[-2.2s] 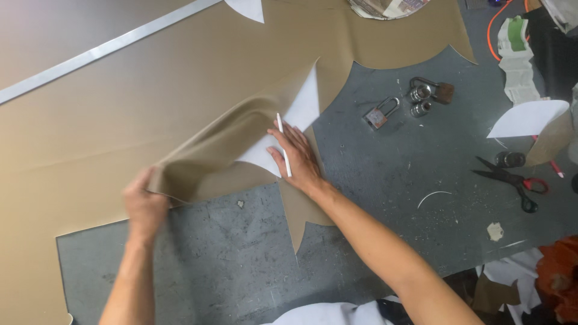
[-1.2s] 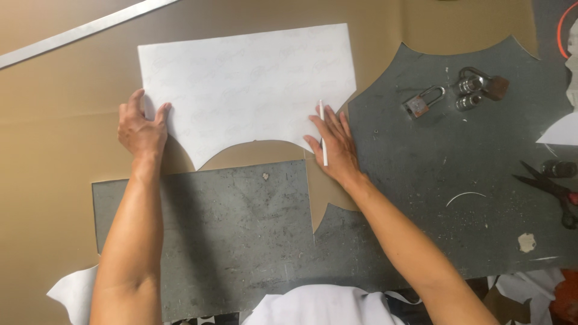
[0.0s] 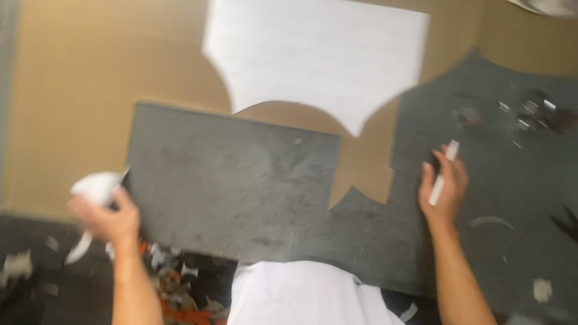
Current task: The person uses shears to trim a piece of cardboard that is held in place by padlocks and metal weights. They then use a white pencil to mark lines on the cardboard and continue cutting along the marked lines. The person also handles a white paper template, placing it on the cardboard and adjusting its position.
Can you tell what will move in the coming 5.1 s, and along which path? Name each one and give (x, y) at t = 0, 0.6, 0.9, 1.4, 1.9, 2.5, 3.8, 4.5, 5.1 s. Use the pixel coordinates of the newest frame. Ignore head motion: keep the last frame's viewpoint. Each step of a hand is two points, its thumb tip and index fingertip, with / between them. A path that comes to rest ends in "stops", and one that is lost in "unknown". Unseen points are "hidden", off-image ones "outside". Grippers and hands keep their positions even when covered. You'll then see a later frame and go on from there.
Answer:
large tan sheet: (154, 50) (91, 138) outside outside outside outside outside (300, 32) (302, 65)
silver padlock: (473, 116) (473, 116) (473, 116) (473, 116) (511, 134) hidden outside stops
rusty brown padlock: (556, 116) (556, 116) (556, 116) (556, 116) outside outside outside stops
left hand: (120, 191)/(81, 191) (147, 220)/(115, 216) (193, 192)/(168, 180) (326, 206)/(323, 185) (333, 207)/(332, 188) (308, 199)/(303, 182) (167, 80)/(159, 87) (165, 125)/(144, 111) (155, 153)/(130, 137)
right hand: (427, 168)/(436, 156) (418, 176)/(423, 165) (421, 183)/(428, 170) (451, 155)/(469, 141) (517, 142)/(537, 128) outside (516, 63)/(537, 49) (484, 99)/(500, 85) (483, 137)/(499, 123)

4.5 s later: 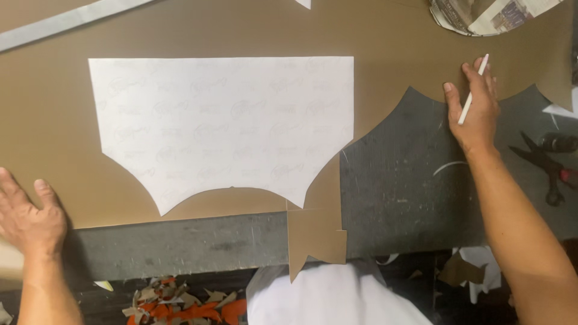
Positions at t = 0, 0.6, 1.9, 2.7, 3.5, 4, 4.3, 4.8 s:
white paper template with curved cutouts: (226, 124) (226, 124) (250, 137) (250, 131) (251, 133) (260, 118) stops
large tan sheet: (190, 38) (195, 75) (220, 4) stops
left hand: (44, 186)/(1, 174) (42, 226)/outside (172, 206)/(158, 189) (178, 222)/(152, 186) (175, 220)/(148, 183) (170, 218)/(144, 181) (177, 224)/(144, 190) (338, 203)/(324, 180)
right hand: (446, 88)/(464, 68) (445, 136)/(462, 117) (355, 192)/(364, 172) (360, 159)/(392, 132) (357, 162)/(387, 137) (365, 166)/(398, 138) (522, 179)/(545, 168) outside

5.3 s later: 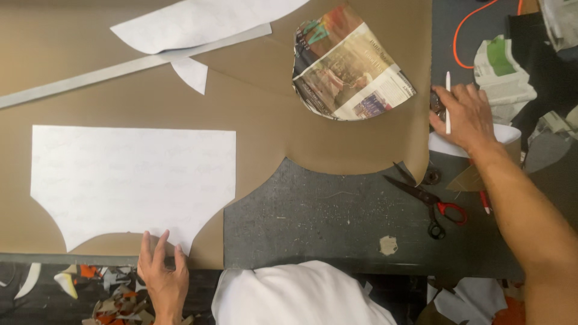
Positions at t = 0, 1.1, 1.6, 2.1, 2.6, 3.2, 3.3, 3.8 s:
silver padlock: hidden (313, 188) (319, 183) (321, 193) (310, 209) (293, 234) (293, 234) (282, 216)
rusty brown padlock: (486, 113) (486, 113) (486, 113) (487, 108) (424, 138) (213, 162) (209, 165) (198, 154)
chrome socket weight: hidden hidden (355, 215) (355, 211) (302, 208) (59, 167) (50, 174) (18, 163)
chrome socket weight: hidden hidden hidden hidden (296, 212) (161, 204) (140, 202) (41, 197)
left hand: (180, 248)/(168, 233) (289, 230)/(288, 202) (355, 229)/(358, 202) (360, 221)/(354, 199) (313, 218)/(297, 197) (83, 165)/(57, 158) (75, 168)/(45, 160) (65, 185)/(19, 171)
right hand: (432, 117)/(438, 91) (314, 218)/(310, 201) (474, 169)/(474, 156) (473, 129)/(503, 119) (409, 163)/(428, 147) (205, 189)/(204, 170) (204, 190)/(203, 168) (273, 219)/(293, 208)

